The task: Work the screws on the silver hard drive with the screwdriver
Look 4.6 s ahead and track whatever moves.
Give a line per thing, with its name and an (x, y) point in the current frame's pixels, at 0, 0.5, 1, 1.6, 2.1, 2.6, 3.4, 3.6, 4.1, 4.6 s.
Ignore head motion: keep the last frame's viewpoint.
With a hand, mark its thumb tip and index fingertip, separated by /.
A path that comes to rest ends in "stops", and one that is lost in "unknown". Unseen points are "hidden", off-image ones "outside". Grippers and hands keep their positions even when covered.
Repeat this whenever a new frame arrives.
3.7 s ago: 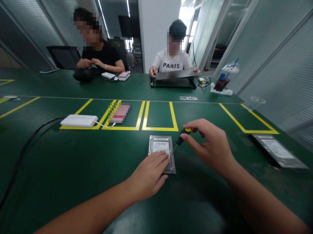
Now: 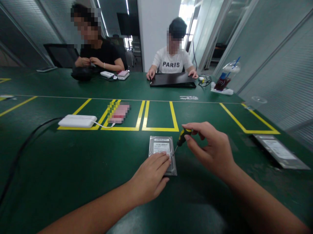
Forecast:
black and yellow screwdriver: (181, 139) (182, 139) (182, 141) (181, 140) (182, 140) (182, 141) (182, 141) (181, 141) (203, 133) (205, 146)
left hand: (166, 179)/(173, 162) (166, 179)/(173, 162) (166, 178)/(173, 161) (165, 178)/(172, 162) (166, 179)/(172, 161) (166, 178)/(173, 162) (167, 178)/(171, 160) (165, 177)/(167, 158) (166, 176)/(169, 158) (167, 175)/(173, 157)
right hand: (189, 136)/(184, 128) (188, 136)/(185, 128) (188, 137)/(183, 129) (186, 138)/(183, 129) (188, 136)/(185, 129) (187, 136)/(187, 131) (181, 141)/(182, 136) (179, 141)/(184, 141) (202, 141)/(195, 130) (217, 154)/(204, 147)

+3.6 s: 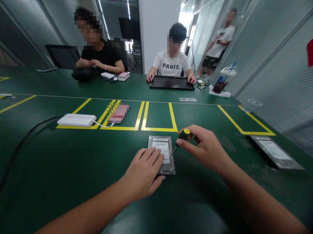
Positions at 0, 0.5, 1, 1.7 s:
black and yellow screwdriver: (180, 140) (200, 131) (203, 146) (197, 145)
silver hard drive: (161, 154) (163, 154) (166, 153) (168, 152)
left hand: (164, 176)/(166, 157) (164, 174)/(167, 157) (165, 174)/(172, 156) (169, 173)/(174, 155)
right hand: (177, 140)/(182, 140) (199, 138)/(193, 128) (215, 153)/(202, 146) (209, 157)/(196, 149)

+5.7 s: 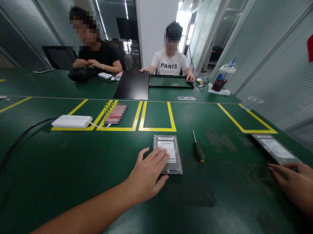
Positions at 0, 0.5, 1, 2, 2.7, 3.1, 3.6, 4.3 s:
left hand: (166, 175)/(172, 157) (166, 175)/(172, 157) (166, 175)/(171, 157) (163, 167)/(165, 164) (163, 169)/(166, 169) (160, 166)/(162, 167) (156, 151)/(155, 152) (151, 152)/(149, 154)

